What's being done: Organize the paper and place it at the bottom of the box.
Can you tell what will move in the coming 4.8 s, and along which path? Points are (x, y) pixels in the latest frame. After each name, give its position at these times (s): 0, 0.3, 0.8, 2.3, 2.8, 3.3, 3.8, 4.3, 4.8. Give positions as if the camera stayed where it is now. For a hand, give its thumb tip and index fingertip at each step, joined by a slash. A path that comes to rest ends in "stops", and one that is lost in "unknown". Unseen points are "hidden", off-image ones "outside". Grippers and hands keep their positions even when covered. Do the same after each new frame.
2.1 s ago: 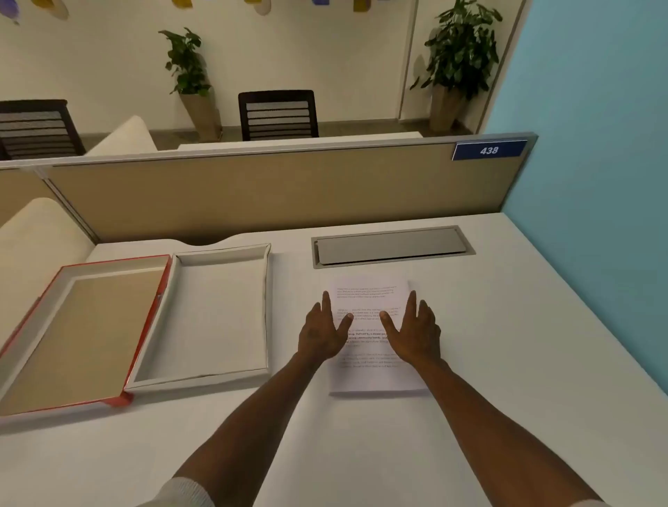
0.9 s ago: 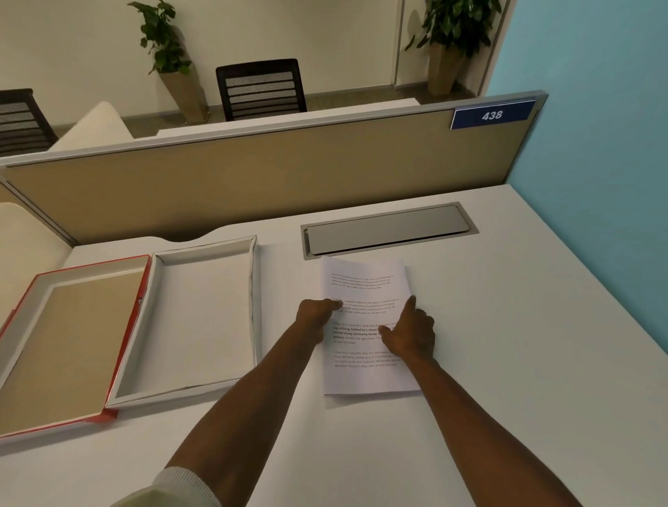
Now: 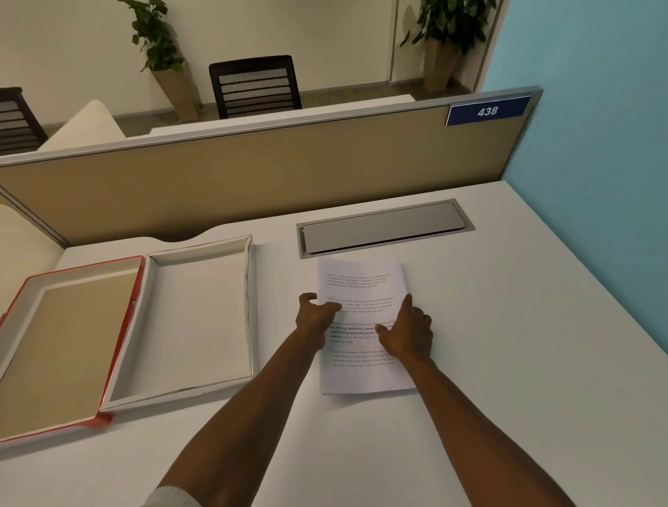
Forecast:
stack of printed paper: (364, 324) (367, 322) (386, 321) (359, 312) (360, 314) (318, 314) (177, 302) (167, 313) (168, 312)
left hand: (341, 306)/(317, 298) (346, 302)/(340, 299) (358, 306)/(355, 291) (309, 323)/(308, 298) (311, 327)/(305, 304) (274, 325)/(269, 304) (138, 293)/(142, 291) (140, 281)/(160, 297) (153, 290)/(153, 296)
right hand: (374, 326)/(409, 297) (376, 326)/(413, 297) (417, 279)/(408, 289) (396, 309)/(408, 294) (396, 328)/(406, 303) (368, 318)/(373, 296) (224, 282)/(232, 270) (215, 294)/(231, 294) (211, 303)/(220, 300)

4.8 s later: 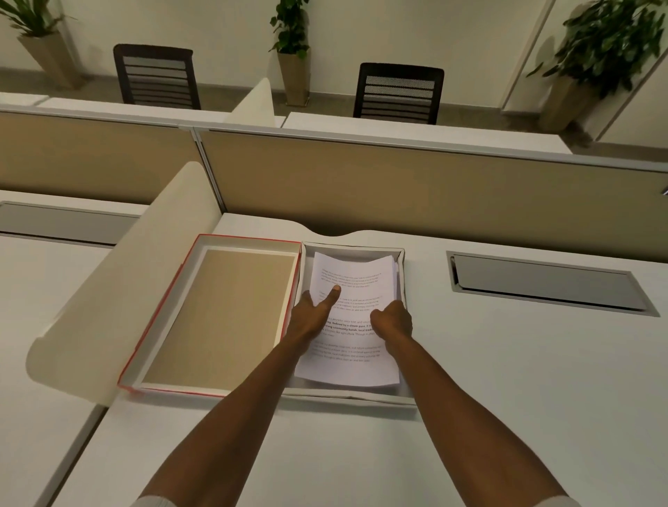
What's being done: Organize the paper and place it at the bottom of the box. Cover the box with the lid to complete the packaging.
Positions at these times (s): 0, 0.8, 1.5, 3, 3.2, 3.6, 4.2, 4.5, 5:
orange-red box lid: (223, 315) (223, 315) (223, 315) (228, 313) (225, 307) (220, 298) (277, 292) (290, 291) (345, 295)
left hand: (339, 290)/(321, 291) (343, 325)/(315, 299) (342, 339)/(328, 309) (161, 323)/(151, 303) (147, 315)/(149, 296) (140, 265)/(162, 261) (247, 295)/(253, 274) (256, 306)/(254, 304) (268, 314)/(276, 307)
right hand: (376, 315)/(382, 314) (365, 325)/(388, 303) (352, 339)/(369, 322) (264, 372)/(278, 338) (260, 365)/(274, 330) (202, 271)/(235, 245) (249, 245)/(283, 234) (303, 254)/(322, 240) (417, 287)/(424, 283)

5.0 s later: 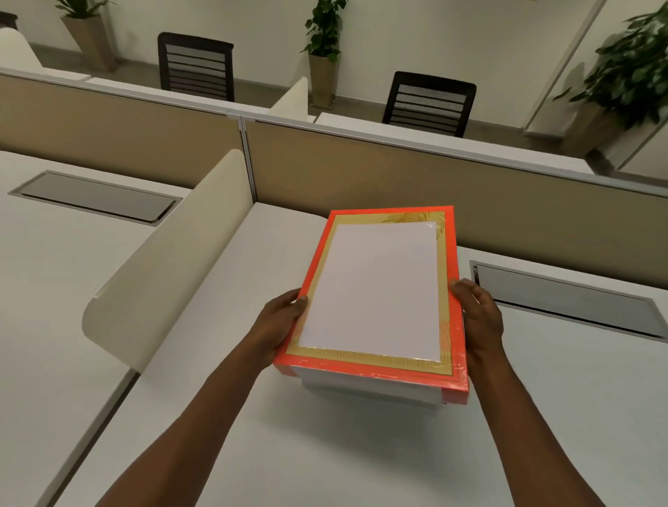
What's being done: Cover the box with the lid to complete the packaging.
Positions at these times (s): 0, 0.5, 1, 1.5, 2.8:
orange-red box lid: (376, 291) (386, 317) (380, 310) (379, 312) (372, 311)
left hand: (303, 299)/(311, 295) (324, 315)/(322, 305) (320, 317)/(316, 302) (327, 281)/(319, 273) (324, 315)/(317, 296)
right hand: (453, 288)/(457, 286) (440, 327)/(445, 318) (430, 315)/(437, 309) (427, 317)/(434, 310) (412, 355)/(440, 331)

